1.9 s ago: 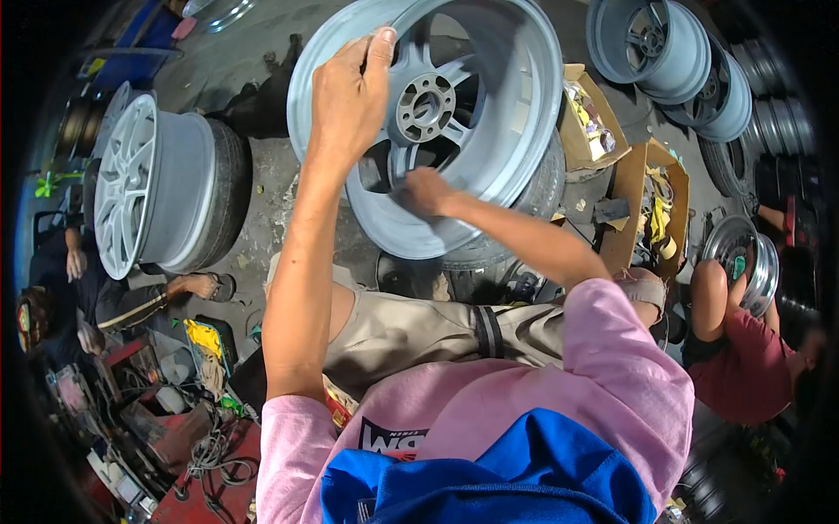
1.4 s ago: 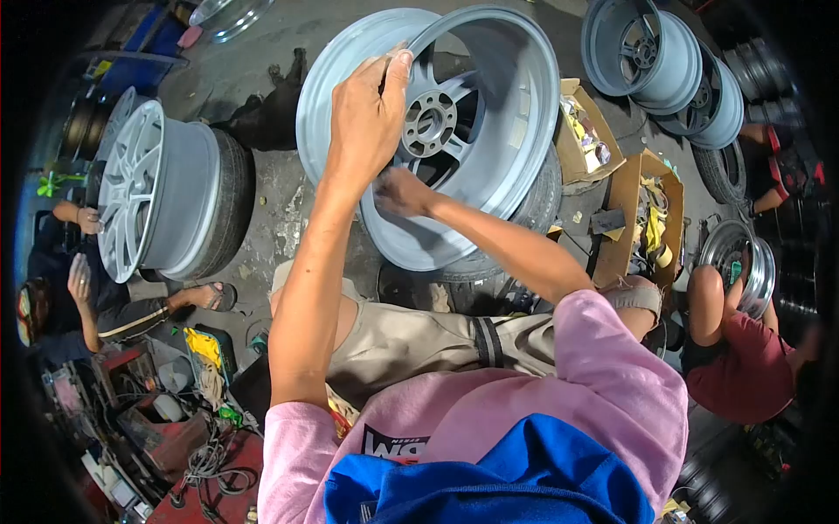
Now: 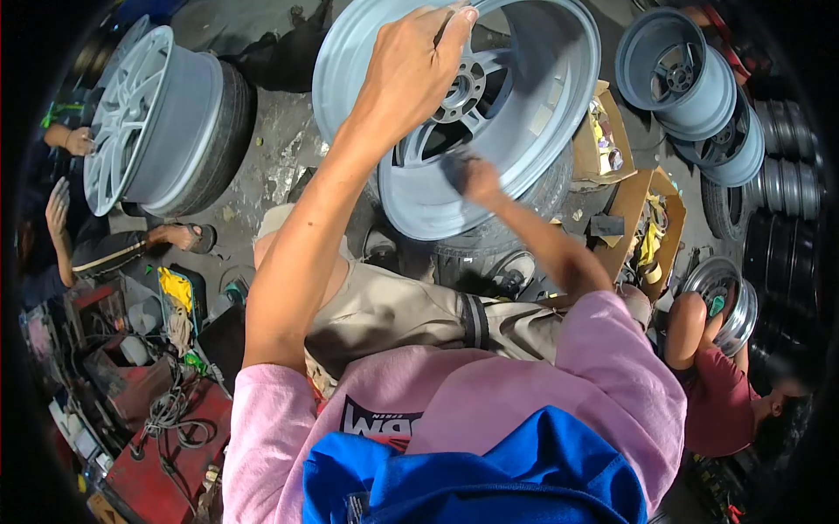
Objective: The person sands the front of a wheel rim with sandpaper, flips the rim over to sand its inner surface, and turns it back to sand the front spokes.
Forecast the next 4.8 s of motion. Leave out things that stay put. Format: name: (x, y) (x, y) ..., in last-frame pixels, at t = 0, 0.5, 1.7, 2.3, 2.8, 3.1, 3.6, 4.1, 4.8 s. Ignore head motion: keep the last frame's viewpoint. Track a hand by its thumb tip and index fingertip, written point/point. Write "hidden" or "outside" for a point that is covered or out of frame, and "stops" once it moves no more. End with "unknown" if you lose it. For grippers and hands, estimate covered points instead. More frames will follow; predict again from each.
pale grey six-spoke wheel rim: (456, 98) (460, 114) (464, 109) (465, 110) (465, 103) (463, 103) (466, 103) (470, 117) (495, 128)
small piece of sandpaper: (455, 168) (413, 194) (550, 129) (516, 187) (474, 183) (512, 160) (447, 200) (515, 204) (657, 157)
left hand: (467, 11)/(456, 29) (477, 23)/(461, 43) (455, 57)/(468, 9) (459, 58)/(468, 14) (455, 55)/(467, 12) (452, 54)/(466, 10) (460, 51)/(472, 8) outside (422, 36)/(390, 55)
right hand: (463, 172)/(459, 163) (413, 192)/(404, 180) (551, 149)/(557, 145) (517, 194)/(516, 188) (491, 200)/(487, 191) (523, 180)/(516, 165) (458, 210)/(450, 205) (526, 207)/(517, 200) (665, 157)/(663, 148)

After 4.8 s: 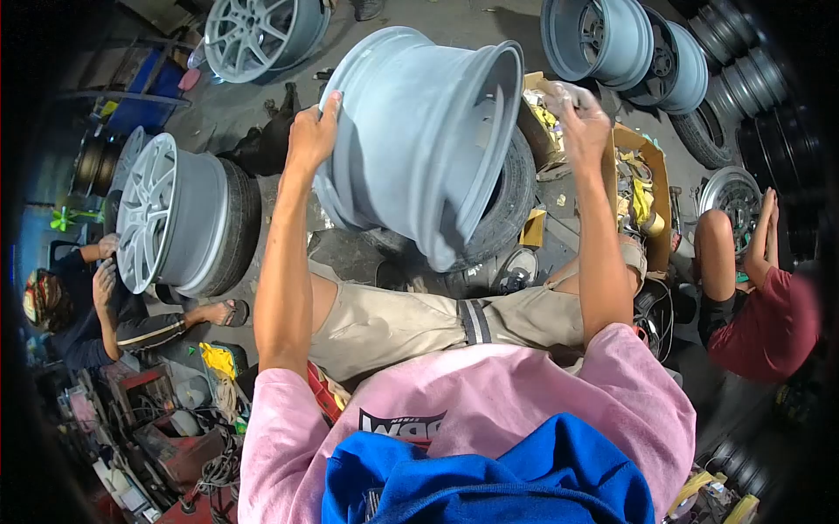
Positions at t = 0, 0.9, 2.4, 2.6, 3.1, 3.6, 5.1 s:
pale grey six-spoke wheel rim: (417, 138) (445, 139) (488, 123) (452, 130) (441, 144) (442, 155) (435, 153)
small piece of sandpaper: (556, 96) (457, 118) (622, 126) (580, 128) (569, 143) (551, 132) (473, 163)
left hand: (335, 94)/(328, 115) (437, 66)/(411, 96) (388, 102)/(369, 108) (349, 104)/(332, 109) (328, 127)/(316, 123) (384, 183)/(356, 164) (417, 150)/(406, 147)
right hand: (561, 91)/(559, 86) (440, 125)/(447, 112) (611, 113)/(608, 119) (571, 121)/(570, 125) (564, 142)/(569, 137) (544, 134)/(549, 129) (478, 172)/(471, 165)

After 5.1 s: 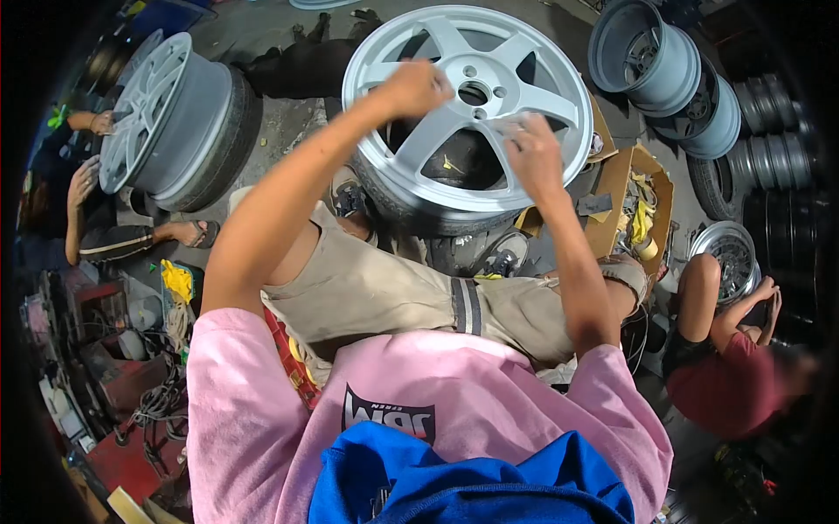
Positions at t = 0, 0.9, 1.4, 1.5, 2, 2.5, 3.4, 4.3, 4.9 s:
small piece of sandpaper: (509, 126) (444, 101) (515, 91) (506, 114) (457, 53) (508, 77) (409, 147) (426, 159) (411, 143)
left hand: (455, 96)/(442, 92) (377, 50)/(358, 66) (376, 51)/(360, 64) (376, 52)/(359, 64) (375, 50)/(357, 64) (376, 50)/(360, 63) (327, 40)/(311, 71) (304, 304)/(314, 282) (212, 158)/(207, 168)
right hand: (510, 136)/(506, 127) (445, 106)/(435, 98) (524, 102)/(514, 94) (512, 120)/(501, 111) (451, 56)/(452, 50) (509, 87)/(502, 84) (426, 165)/(405, 157) (440, 173)/(421, 159) (421, 156)/(404, 148)

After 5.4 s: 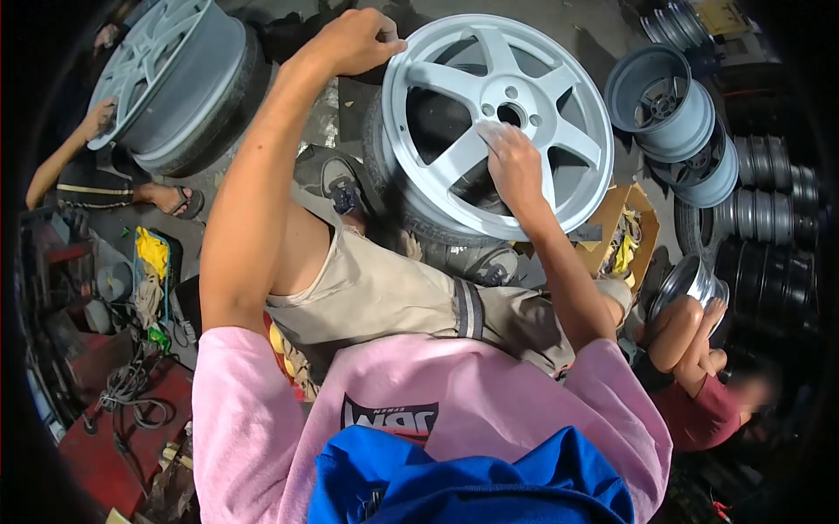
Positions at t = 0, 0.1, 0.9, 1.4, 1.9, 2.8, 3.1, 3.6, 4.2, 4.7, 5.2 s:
small piece of sandpaper: (489, 130) (486, 125) (481, 142) (423, 155) (431, 161) (502, 174) (535, 174) (492, 158) (482, 135) (443, 161) (454, 166)
left hand: (403, 44)/(387, 42) (401, 45)/(387, 43) (399, 65)/(382, 71) (398, 70)/(377, 78) (414, 83)/(391, 88) (432, 184)/(415, 145) (480, 157)/(427, 137) (438, 145)/(425, 128) (405, 86)/(392, 80) (410, 88)/(391, 83) (407, 80)/(391, 73)
right hand: (493, 146)/(484, 131) (491, 138)/(483, 124) (488, 162)/(475, 148) (424, 168)/(419, 157) (435, 177)/(428, 167) (503, 176)/(498, 173) (521, 181)/(524, 168) (485, 171)/(482, 155) (480, 149)/(473, 131) (452, 193)/(433, 170) (464, 196)/(447, 180)

